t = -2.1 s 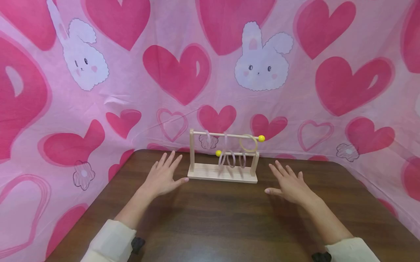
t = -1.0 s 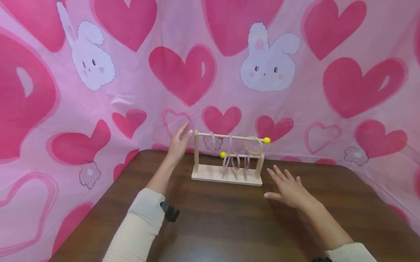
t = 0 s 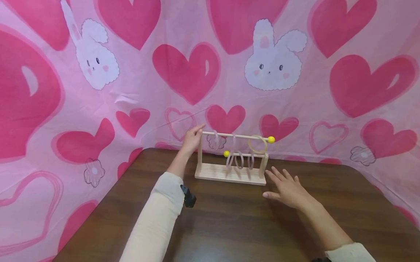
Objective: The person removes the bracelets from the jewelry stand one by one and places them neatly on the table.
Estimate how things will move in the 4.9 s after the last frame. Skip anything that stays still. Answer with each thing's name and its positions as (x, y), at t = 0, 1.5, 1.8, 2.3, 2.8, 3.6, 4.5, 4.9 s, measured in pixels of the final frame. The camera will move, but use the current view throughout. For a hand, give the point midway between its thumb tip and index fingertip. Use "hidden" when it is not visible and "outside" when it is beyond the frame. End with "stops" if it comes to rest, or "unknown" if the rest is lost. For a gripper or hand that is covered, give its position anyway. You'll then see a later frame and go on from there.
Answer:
pale yellow bangle: (257, 145) (257, 145) (258, 145) (257, 144) (257, 144) (261, 143) (275, 142) (283, 142)
right hand: (266, 184) (262, 150) (259, 150) (264, 149) (265, 147) (269, 146) (282, 146) (291, 147)

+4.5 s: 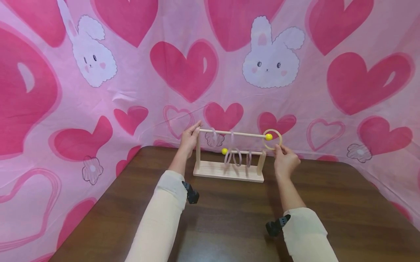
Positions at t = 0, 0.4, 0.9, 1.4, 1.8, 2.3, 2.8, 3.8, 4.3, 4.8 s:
pale yellow bangle: (272, 140) (281, 140) (284, 140) (276, 140) (265, 144) (246, 154) (234, 169) (222, 197) stops
right hand: (280, 144) (288, 144) (291, 145) (283, 146) (273, 148) (255, 157) (243, 171) (231, 195) (229, 197) (227, 197)

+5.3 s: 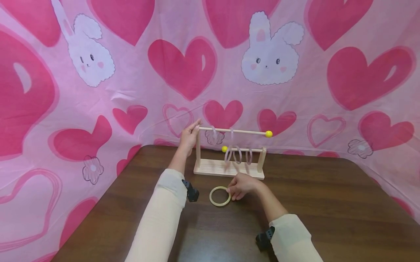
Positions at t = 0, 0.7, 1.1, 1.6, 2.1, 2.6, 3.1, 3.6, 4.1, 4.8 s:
lavender bangle: (232, 137) (232, 137) (232, 137) (232, 137) (232, 137) (232, 137) (233, 136) (234, 136) (233, 134) (242, 135)
right hand: (227, 194) (226, 187) (226, 171) (232, 155) (229, 147) (226, 146) (229, 141) (231, 140) (233, 139) (240, 139)

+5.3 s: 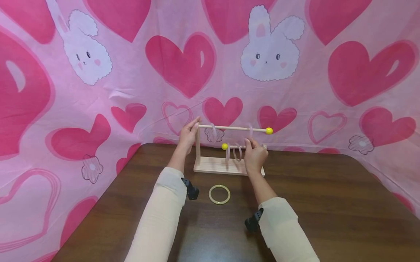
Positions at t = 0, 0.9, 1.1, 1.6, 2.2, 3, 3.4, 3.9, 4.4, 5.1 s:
lavender bangle: (251, 133) (269, 133) (272, 134) (278, 137) (283, 136) (272, 136) (266, 144) (260, 154) (256, 165) (250, 189)
right hand: (247, 138) (266, 139) (270, 140) (277, 142) (283, 142) (277, 143) (272, 149) (268, 159) (265, 170) (258, 190)

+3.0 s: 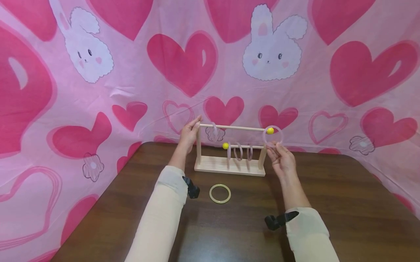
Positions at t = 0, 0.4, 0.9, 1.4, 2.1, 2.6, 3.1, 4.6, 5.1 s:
lavender bangle: (273, 136) (268, 143) (262, 154) (258, 165) (251, 189) (250, 192) (248, 193) (244, 196) (244, 196)
right hand: (278, 143) (274, 148) (269, 159) (266, 169) (258, 190) (258, 193) (256, 193) (252, 179) (246, 153)

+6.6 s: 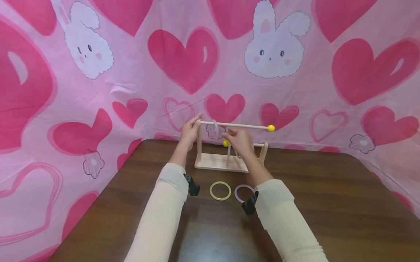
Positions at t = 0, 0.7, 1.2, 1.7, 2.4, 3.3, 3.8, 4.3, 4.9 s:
pale pink bangle: (216, 129) (214, 129) (214, 129) (215, 129) (215, 129) (218, 126) (223, 126) (227, 128) (234, 128)
right hand: (225, 130) (219, 129) (209, 133) (205, 135) (210, 135) (218, 131) (224, 131) (228, 132) (234, 132)

